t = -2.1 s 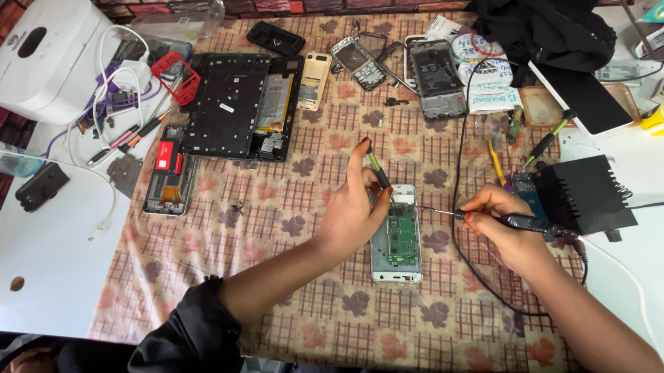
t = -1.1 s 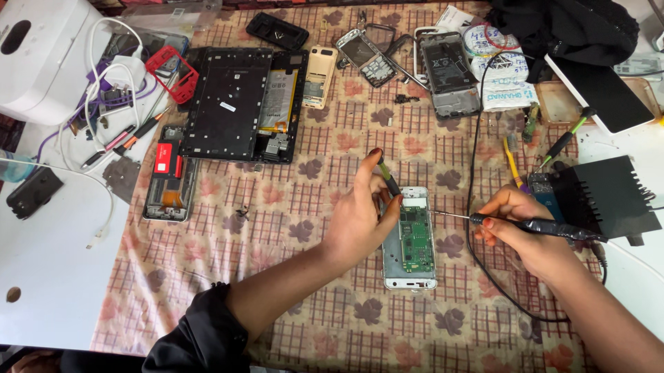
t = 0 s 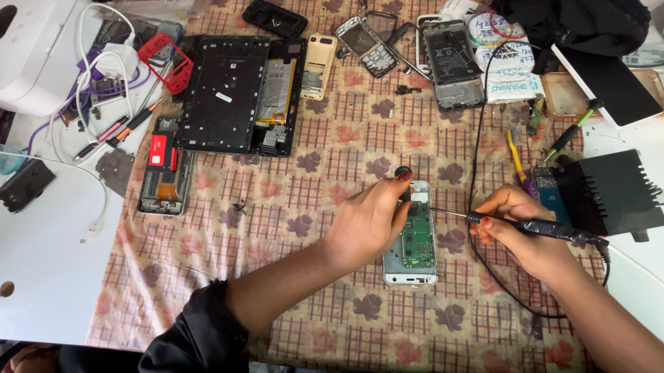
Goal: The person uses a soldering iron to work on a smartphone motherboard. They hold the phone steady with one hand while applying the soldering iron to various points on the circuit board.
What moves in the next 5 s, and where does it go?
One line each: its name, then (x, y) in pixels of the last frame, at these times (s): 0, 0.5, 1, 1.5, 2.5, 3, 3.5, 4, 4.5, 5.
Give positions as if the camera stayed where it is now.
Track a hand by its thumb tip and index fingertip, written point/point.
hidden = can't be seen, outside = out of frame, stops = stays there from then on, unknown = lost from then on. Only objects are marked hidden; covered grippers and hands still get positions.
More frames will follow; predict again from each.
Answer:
black soldering iron: (521, 225) (519, 224) (519, 225) (512, 244) (514, 245) (506, 256) (504, 261) (505, 257) (524, 224) (522, 225)
left hand: (406, 204)/(404, 173) (406, 203)/(406, 174) (404, 198)/(396, 165) (400, 198)/(390, 157) (402, 198)/(394, 158) stops
right hand: (484, 222)/(481, 214) (484, 219)/(482, 214) (483, 221)/(481, 215) (474, 236)/(477, 227) (475, 235)/(481, 226) (470, 241)/(474, 231) (465, 245)/(471, 233) (469, 245)/(474, 234) (493, 223)/(490, 216) (493, 222)/(486, 217)

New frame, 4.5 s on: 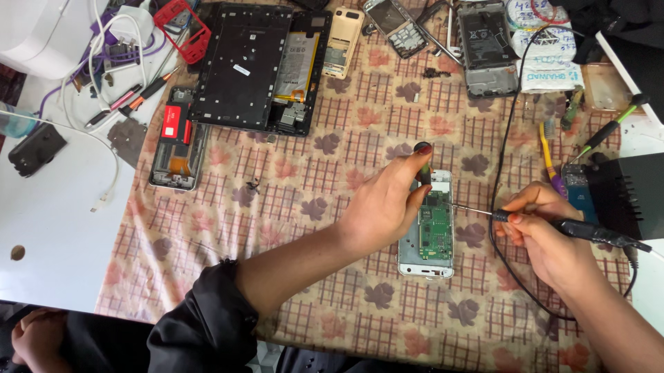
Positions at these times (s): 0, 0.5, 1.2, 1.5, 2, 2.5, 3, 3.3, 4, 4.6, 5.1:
black soldering iron: (550, 224) (548, 224) (547, 222) (546, 223) (545, 225) (546, 227) (545, 221) (548, 220) (549, 223) (539, 244) (545, 226)
right hand: (516, 220)/(513, 212) (516, 219)/(509, 213) (519, 216)/(511, 210) (515, 218)/(510, 212) (514, 219)/(506, 213) (514, 220)/(507, 216) (515, 217)/(508, 212) (518, 214)/(509, 210) (519, 218)/(513, 212) (502, 233)/(505, 226) (514, 222)/(511, 215)

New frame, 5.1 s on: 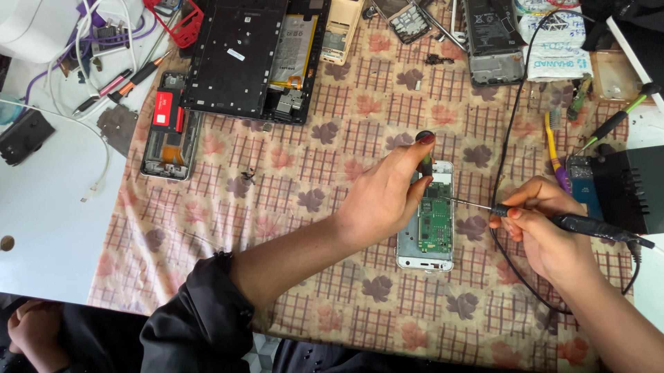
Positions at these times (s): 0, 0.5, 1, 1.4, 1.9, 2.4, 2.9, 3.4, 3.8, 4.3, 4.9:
right hand: (516, 215)/(513, 208) (513, 213)/(510, 209) (503, 212)/(504, 207) (514, 213)/(509, 207) (513, 211)/(507, 205) (514, 210)/(507, 204) (513, 207)/(507, 202) (514, 207)/(510, 204) (512, 205)/(505, 200) (515, 204)/(507, 200) (507, 204)/(504, 199)

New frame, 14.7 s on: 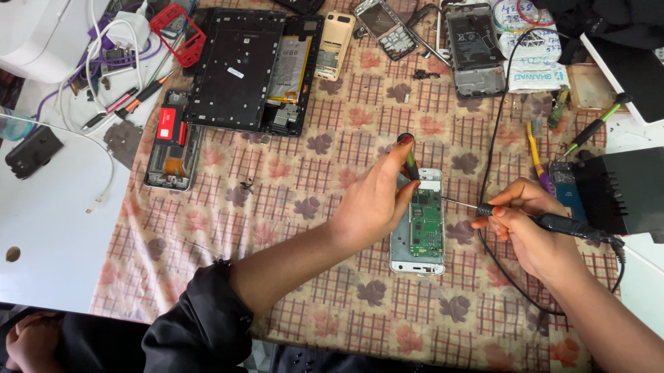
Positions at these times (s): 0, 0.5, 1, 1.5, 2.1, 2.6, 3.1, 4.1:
black soldering iron: (529, 219) (530, 218) (529, 219) (530, 216) (529, 219) (531, 216) (523, 232) (527, 221)
right hand: (502, 212)/(497, 207) (503, 212)/(496, 207) (499, 211)/(496, 208) (503, 209)/(494, 206) (499, 212)/(494, 210) (500, 210)/(494, 209) (484, 222)/(487, 218) (496, 215)/(493, 210)

